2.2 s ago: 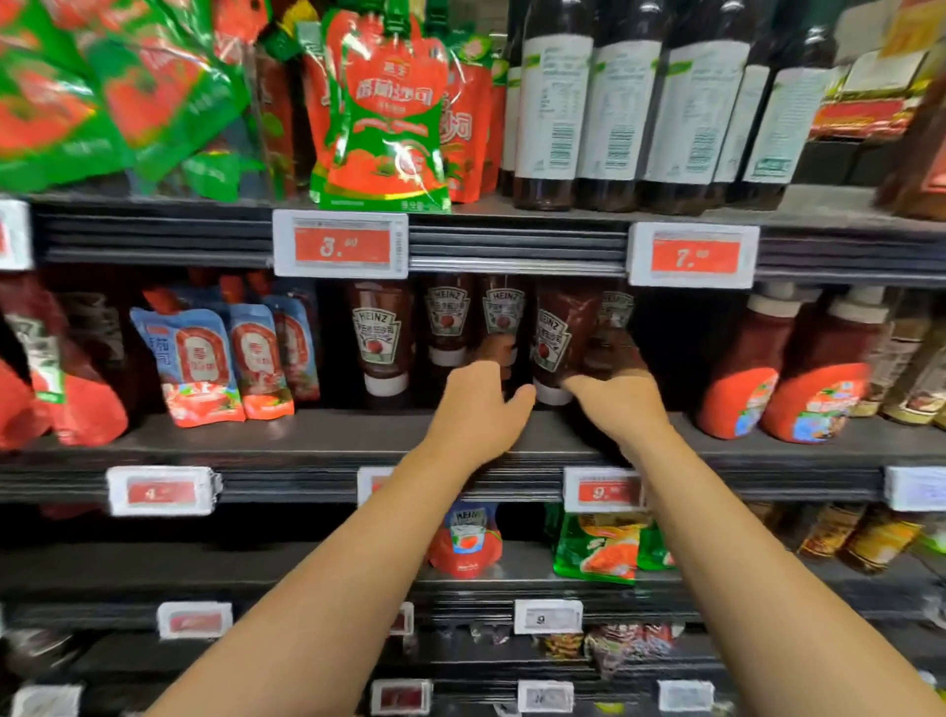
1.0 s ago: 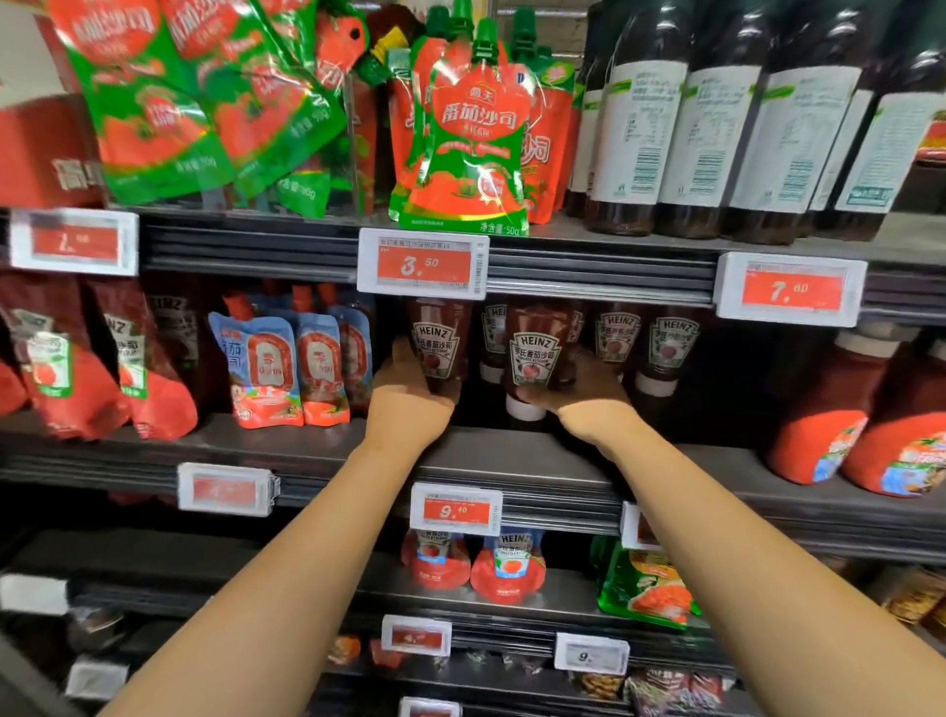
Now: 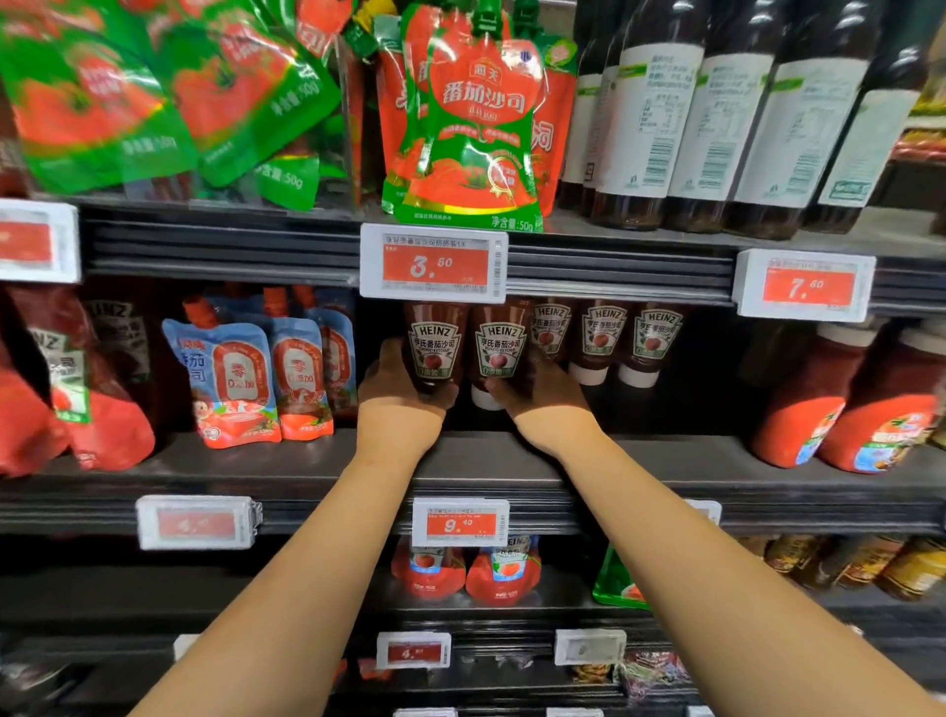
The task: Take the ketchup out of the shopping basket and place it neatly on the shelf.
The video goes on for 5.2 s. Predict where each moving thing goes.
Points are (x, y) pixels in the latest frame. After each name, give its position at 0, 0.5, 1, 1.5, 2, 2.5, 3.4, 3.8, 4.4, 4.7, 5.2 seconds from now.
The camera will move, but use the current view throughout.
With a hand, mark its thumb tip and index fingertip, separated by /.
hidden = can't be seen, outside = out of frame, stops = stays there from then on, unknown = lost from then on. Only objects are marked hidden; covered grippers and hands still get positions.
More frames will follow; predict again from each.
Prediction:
Heinz ketchup bottle with white cap: hidden hidden hidden outside outside outside outside outside (580, 466) (530, 428) (600, 407)
Heinz ketchup bottle with white cap: hidden hidden hidden outside outside outside outside outside (773, 463) (711, 415) (715, 391)
left hand: (453, 385)/(404, 348) (441, 421)/(432, 403) (493, 710)/(502, 705) outside unknown
right hand: (486, 383)/(509, 355) (565, 432)/(579, 425) (722, 674)/(715, 657) outside outside outside outside outside/(826, 695) (792, 417)/(779, 354) (695, 365)/(721, 347) (713, 414)/(760, 356)

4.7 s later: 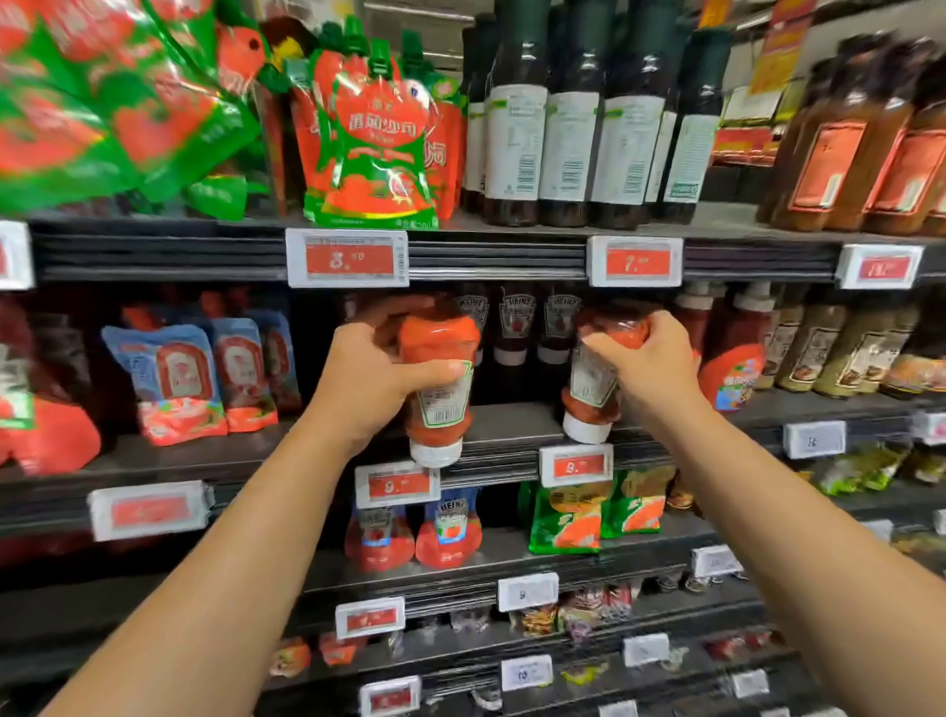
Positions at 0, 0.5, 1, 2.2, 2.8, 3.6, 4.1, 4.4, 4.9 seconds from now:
Heinz ketchup bottle with white cap: (439, 384) (500, 367) (501, 362) (504, 343) (483, 333) stops
Heinz ketchup bottle with white cap: (600, 374) (606, 356) (606, 354) (606, 354) (606, 354) (603, 352) (545, 341) (539, 338) (546, 343)
left hand: (459, 374)/(436, 306) (517, 355)/(489, 294) (492, 415)/(486, 394) (406, 359)/(370, 349) (394, 367)/(334, 337) (608, 391)/(583, 350) (553, 379)/(534, 342) (548, 383)/(522, 329) (541, 377)/(522, 334)
right hand: (580, 333)/(600, 318) (601, 373)/(633, 324) (487, 381)/(517, 346) (500, 352)/(524, 328) (481, 339)/(504, 320) (614, 383)/(647, 345) (558, 364)/(568, 330) (546, 360)/(554, 329) (548, 365)/(556, 327)

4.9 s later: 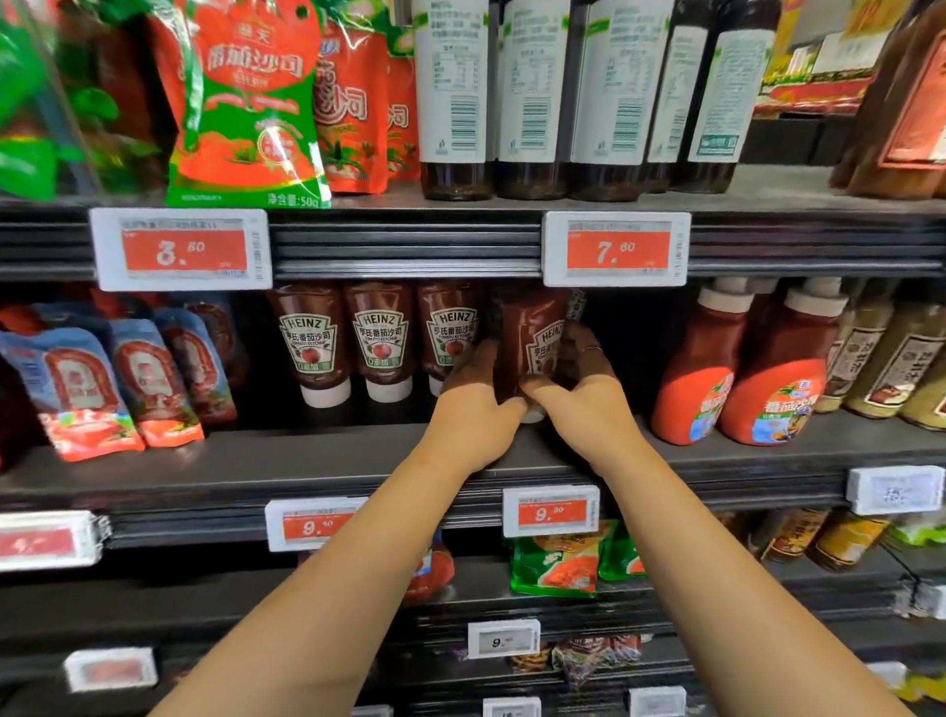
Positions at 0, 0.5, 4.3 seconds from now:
left hand: (521, 391)/(503, 337) (445, 386)/(443, 385) outside
right hand: (525, 379)/(545, 328) (515, 373)/(553, 337) outside

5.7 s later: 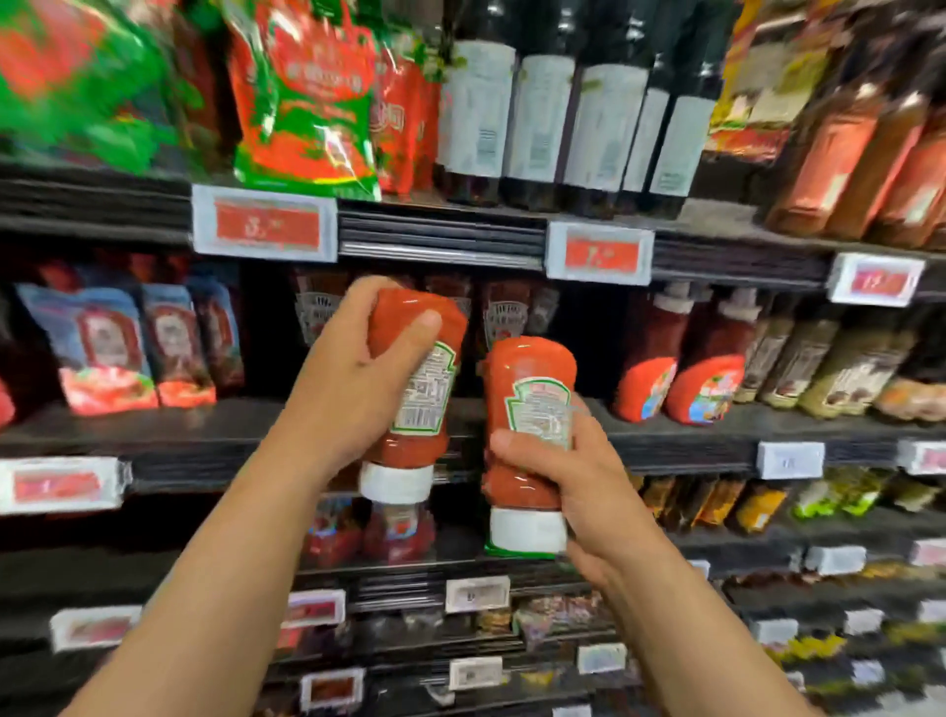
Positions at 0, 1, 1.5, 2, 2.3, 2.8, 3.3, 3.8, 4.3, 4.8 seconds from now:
Heinz ketchup bottle with white cap: (409, 392) (381, 358) (381, 358) (381, 358) (381, 358) (381, 358) (381, 358) (381, 358) (387, 356) (331, 333)
Heinz ketchup bottle with white cap: (529, 441) (550, 354) (564, 351) (570, 346) (571, 344) (571, 347) (567, 334) (557, 325) stops
left hand: (432, 312)/(417, 306) (541, 407)/(530, 356) (548, 396)/(531, 349) (546, 389)/(544, 364) (560, 386)/(541, 380) (549, 379)/(544, 351) (524, 377)/(506, 350) (522, 388)/(509, 352) (408, 404)/(358, 353) (334, 391)/(299, 338)
right hand: (488, 450)/(505, 400) (517, 363)/(545, 320) (536, 365)/(560, 338) (554, 380)/(584, 342) (559, 378)/(582, 341) (557, 365)/(591, 333) (543, 355)/(589, 316) (537, 350)/(568, 318) (404, 374)/(420, 353) (307, 351)/(339, 373)

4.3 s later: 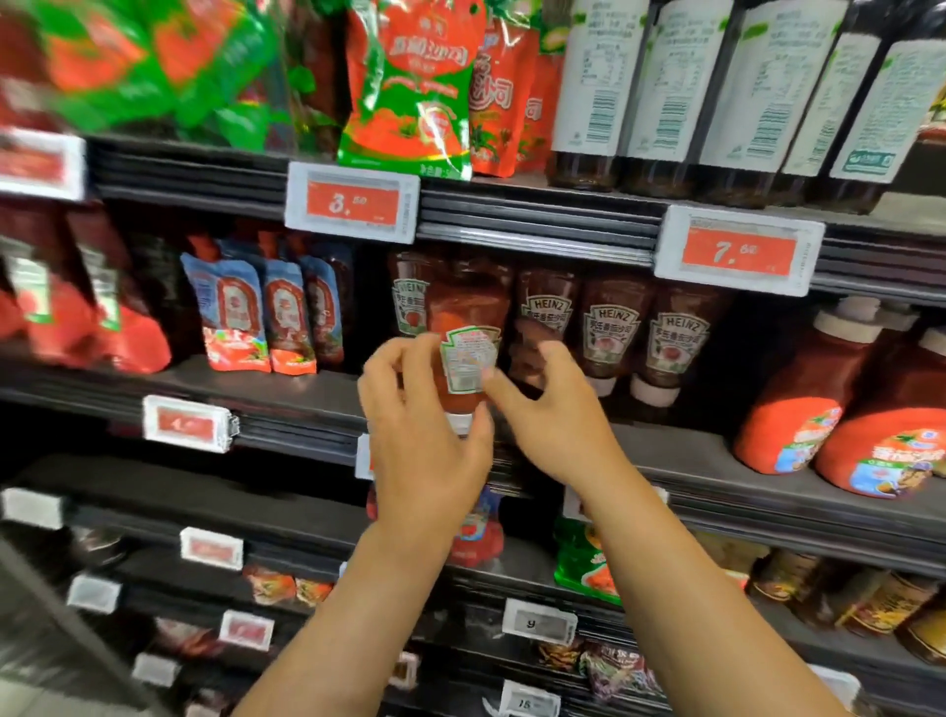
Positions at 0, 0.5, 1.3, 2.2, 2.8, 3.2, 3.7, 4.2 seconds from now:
Heinz ketchup bottle with white cap: (467, 350) (420, 321) (415, 326) (406, 323) stops
left hand: (480, 403)/(435, 344) (415, 378)/(389, 323) (430, 379)/(399, 347) (412, 377)/(393, 363) (405, 372)/(383, 379) (395, 386)/(369, 339) (373, 638)/(382, 619) outside
right hand: (481, 371)/(503, 352) (393, 336)/(420, 361) (443, 338)/(430, 366) (402, 350)/(427, 330) (405, 358)/(424, 348) (423, 383)/(447, 389) (560, 665)/(549, 647) outside

